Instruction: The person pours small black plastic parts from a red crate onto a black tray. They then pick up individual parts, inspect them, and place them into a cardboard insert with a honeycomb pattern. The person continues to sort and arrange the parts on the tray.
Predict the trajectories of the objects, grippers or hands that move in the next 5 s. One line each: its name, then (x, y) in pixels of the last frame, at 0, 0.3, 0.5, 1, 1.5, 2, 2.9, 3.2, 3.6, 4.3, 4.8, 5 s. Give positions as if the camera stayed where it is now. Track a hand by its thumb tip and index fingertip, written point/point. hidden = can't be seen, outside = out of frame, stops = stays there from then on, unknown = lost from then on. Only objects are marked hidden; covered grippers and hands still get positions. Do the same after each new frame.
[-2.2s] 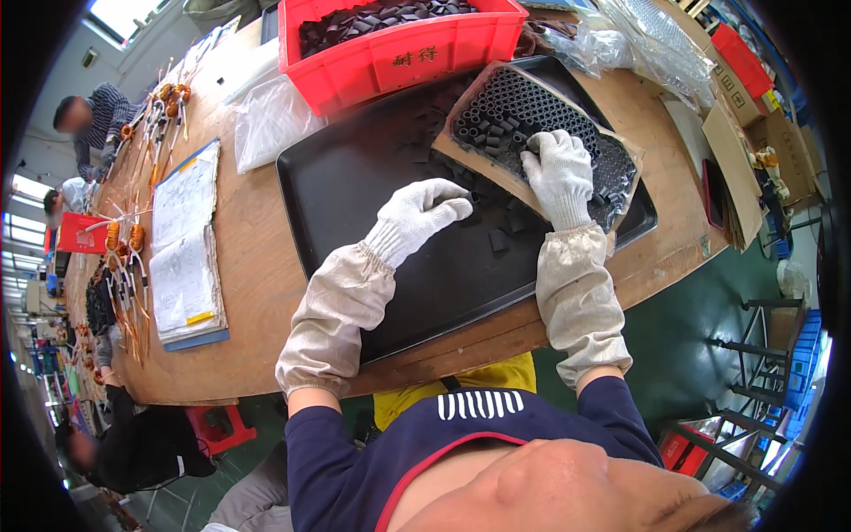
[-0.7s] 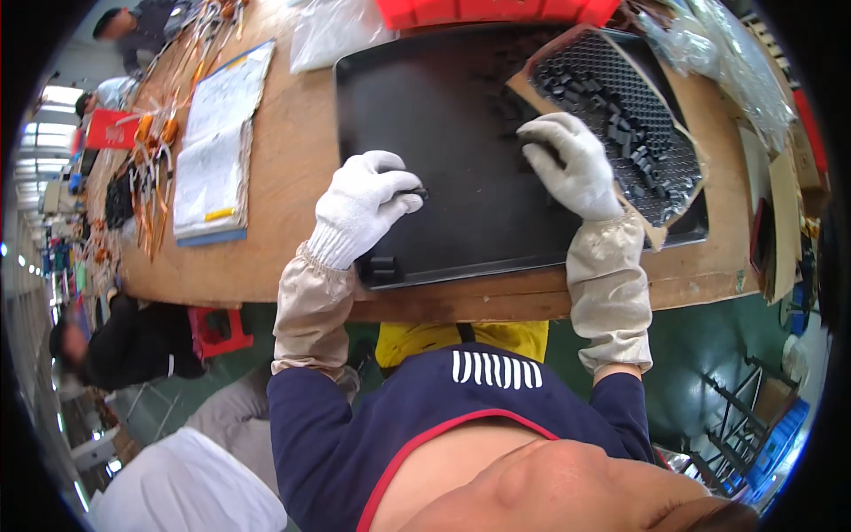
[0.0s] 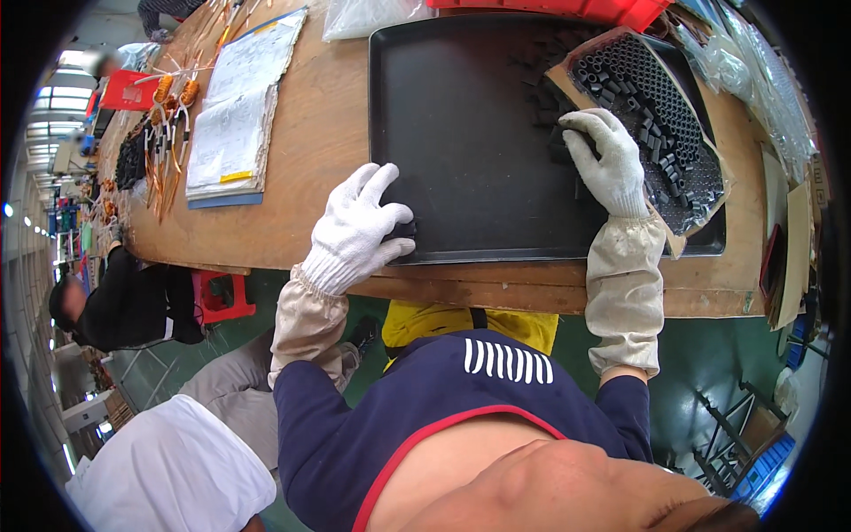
clear honeycomb plastic pack with cardboard edge: (645, 129) (645, 129) (645, 129) (647, 121) (675, 122) (671, 127) (638, 116) (643, 86) (630, 85) (626, 111) (652, 122) (651, 103)
left hand: (401, 242)/(406, 212) (469, 165)/(480, 139) (521, 92)/(526, 74) (535, 51)/(562, 47) (607, 90)/(617, 82) (564, 142)/(585, 118) (589, 128)/(617, 104) (595, 125)/(618, 94) (580, 84)/(582, 31) (559, 96)/(564, 88) (615, 79)/(625, 73) (639, 113)/(667, 99)
right hand: (569, 136)/(568, 122) (577, 130)/(576, 118) (588, 125)/(590, 113) (606, 131)/(609, 112) (674, 111)/(675, 102) (626, 112)/(629, 103) (665, 68)/(667, 68) (669, 40)/(669, 32) (657, 89)/(657, 80) (641, 140)/(640, 127) (683, 158)/(686, 142) (690, 134)/(684, 126)

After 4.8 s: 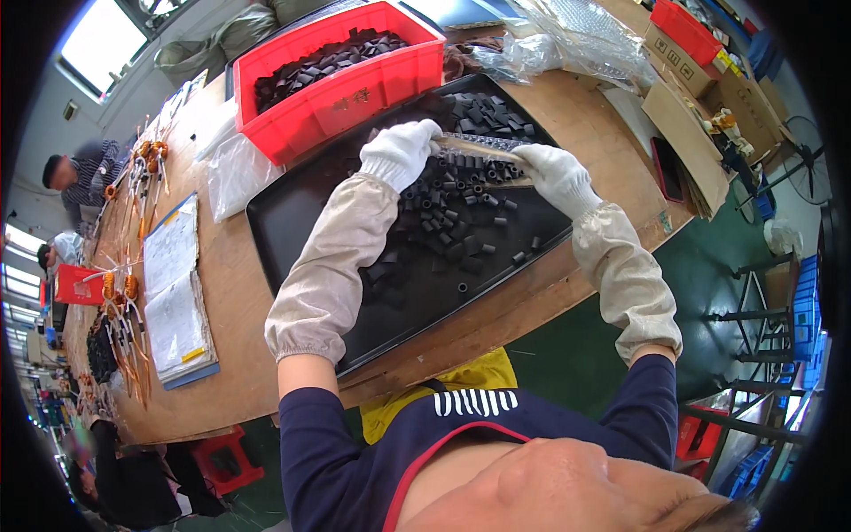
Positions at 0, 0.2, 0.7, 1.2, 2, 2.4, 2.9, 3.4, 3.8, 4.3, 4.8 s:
clear honeycomb plastic pack with cardboard edge: (481, 156) (473, 140) (476, 139) (483, 137) (493, 131) (496, 133) (456, 95) (443, 91) (453, 84) (606, 7) (584, 27)
left hand: (428, 146)/(435, 134) (458, 160)/(471, 133) (457, 148)/(460, 135) (466, 127)/(463, 91) (443, 158)/(448, 135) (424, 112)/(408, 102) (375, 96)/(377, 94) (343, 92)/(343, 81) (357, 95)/(344, 75) (330, 143)/(332, 130) (343, 159)/(347, 148)
right hand: (517, 166)/(513, 151) (515, 141)/(508, 138) (511, 133)/(503, 134) (517, 129)/(512, 123) (545, 118)/(543, 101) (562, 140)/(551, 135) (539, 99)/(531, 92) (533, 113)/(529, 100) (552, 101)/(544, 91) (626, 54)/(623, 49) (633, 49)/(627, 51)

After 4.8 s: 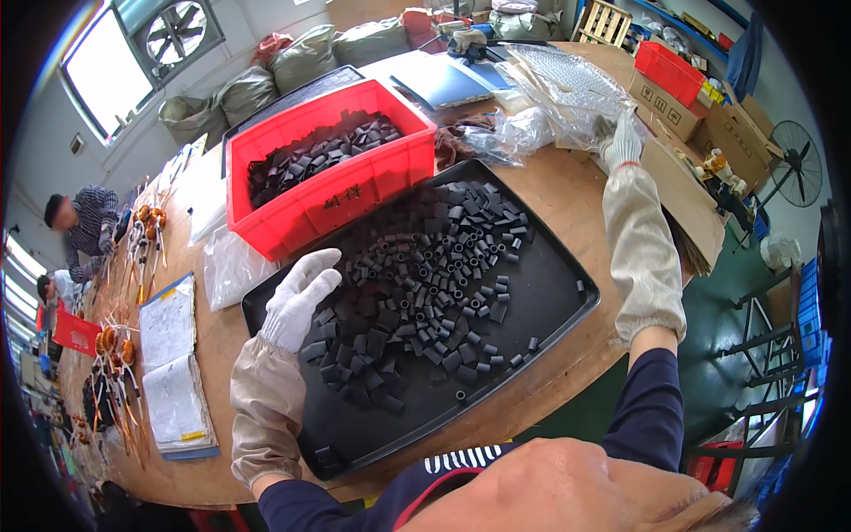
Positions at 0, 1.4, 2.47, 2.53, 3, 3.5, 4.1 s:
large black tray: (415, 317) (413, 310) (413, 299) (408, 305) stops
small black sleeve piece: hidden hidden hidden hidden (373, 358) (356, 360) (346, 364)
left hand: (332, 271)/(337, 255) (293, 365)/(279, 357) (302, 347)/(292, 333) (319, 357)/(317, 343) (366, 367)/(365, 356) (352, 375)/(351, 356) (344, 371)/(342, 363)
right hand: (622, 110)/(615, 112) (511, 370)/(500, 364) (491, 369)/(486, 360) (483, 373)/(480, 362) (450, 358)/(455, 350) (366, 340)/(367, 336) (357, 363)/(347, 359)

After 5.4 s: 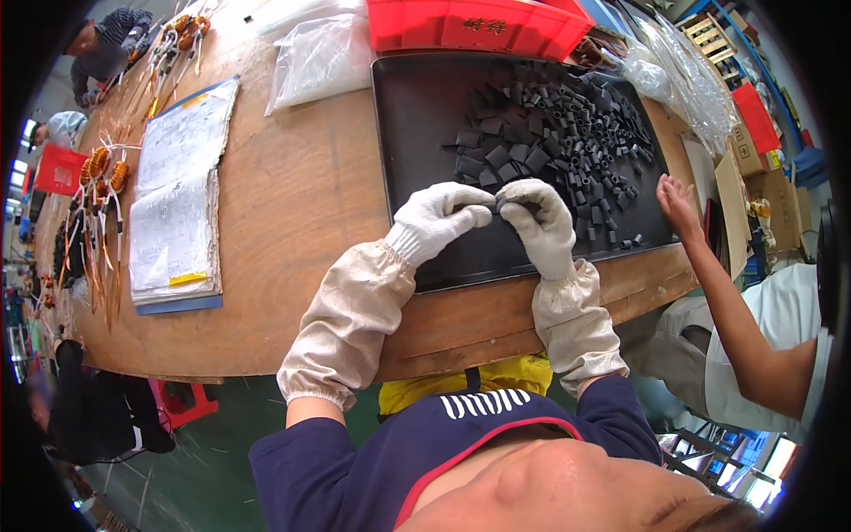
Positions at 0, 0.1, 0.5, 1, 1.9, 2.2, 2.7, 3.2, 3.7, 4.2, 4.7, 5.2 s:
small black sleeve piece: (495, 207) (495, 209) (484, 206) (417, 233) hidden hidden (421, 243) stops
small black sleeve piece: hidden hidden hidden hidden (471, 168) (461, 177) (457, 162) (486, 192) (479, 198) (483, 197) (423, 210) (420, 227)
left hand: (481, 215)/(486, 202) (484, 219)/(487, 205) (480, 217)/(481, 205) (404, 242)/(409, 223) (461, 184)/(473, 159) (452, 184)/(458, 166) (444, 168)/(451, 153) (478, 204)/(475, 186) (473, 210)/(472, 197) (480, 208)/(477, 196) (416, 220)/(415, 205) (401, 216)/(427, 218)
right hand: (502, 207)/(509, 197) (503, 209)/(509, 201) (488, 216)/(493, 202) (500, 194)/(503, 169) (575, 183)/(577, 168) (590, 173)/(593, 160) (574, 182)/(573, 170) (500, 200)/(499, 190) (511, 189)/(512, 173) (497, 199)/(496, 188) (497, 201)/(493, 185) (470, 255)/(460, 247)

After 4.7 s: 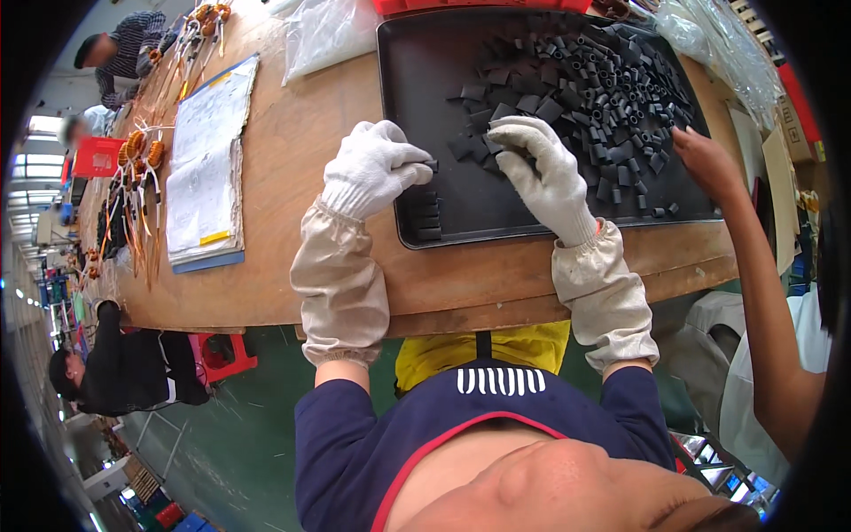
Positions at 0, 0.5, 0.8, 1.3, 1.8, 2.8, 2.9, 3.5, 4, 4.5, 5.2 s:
small black sleeve piece: (431, 166) (431, 185) (430, 186) (428, 188) hidden hidden hidden hidden hidden hidden hidden
left hand: (423, 177)/(424, 162) (410, 173)/(438, 176) (408, 174)/(437, 177) (410, 177)/(437, 177) (419, 170)/(433, 162) (481, 163)/(495, 146) (480, 163)/(490, 148) (482, 159)/(475, 147) (492, 174)/(486, 147) (483, 165)/(482, 148) (482, 169)/(479, 155)
right hand: (504, 156)/(496, 138) (475, 212)/(463, 203) (460, 251)/(443, 235) (460, 242)/(447, 222) (464, 223)/(456, 204) (601, 118)/(608, 115) (602, 118)/(609, 116) (507, 158)/(501, 138) (511, 159)/(506, 149) (512, 162)/(510, 154) (508, 164)/(501, 150)

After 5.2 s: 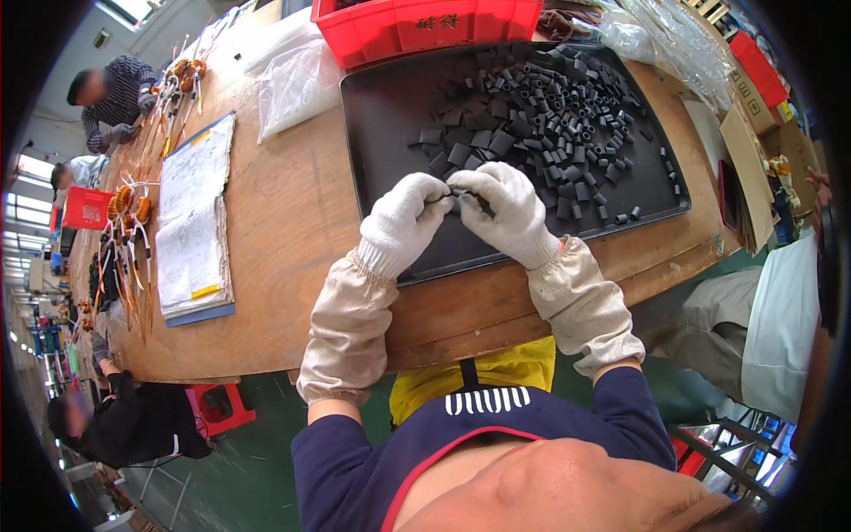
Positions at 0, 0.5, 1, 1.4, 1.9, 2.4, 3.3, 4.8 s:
small black sleeve piece: (453, 194) (459, 201) (458, 199) (460, 200) (460, 197) (456, 192) (450, 194) (389, 219)
left hand: (445, 206)/(441, 193) (453, 215)/(449, 192) (452, 214)/(453, 185) (454, 214)/(453, 188) (455, 213)/(455, 191) (444, 198)/(444, 182) (443, 210)/(442, 193) (381, 221)/(384, 207)
right hand: (467, 197)/(458, 184) (472, 196)/(465, 187) (469, 197)/(466, 186) (470, 196)/(466, 183) (472, 191)/(469, 178) (472, 191)/(465, 182) (473, 187)/(469, 175) (545, 134)/(546, 124)

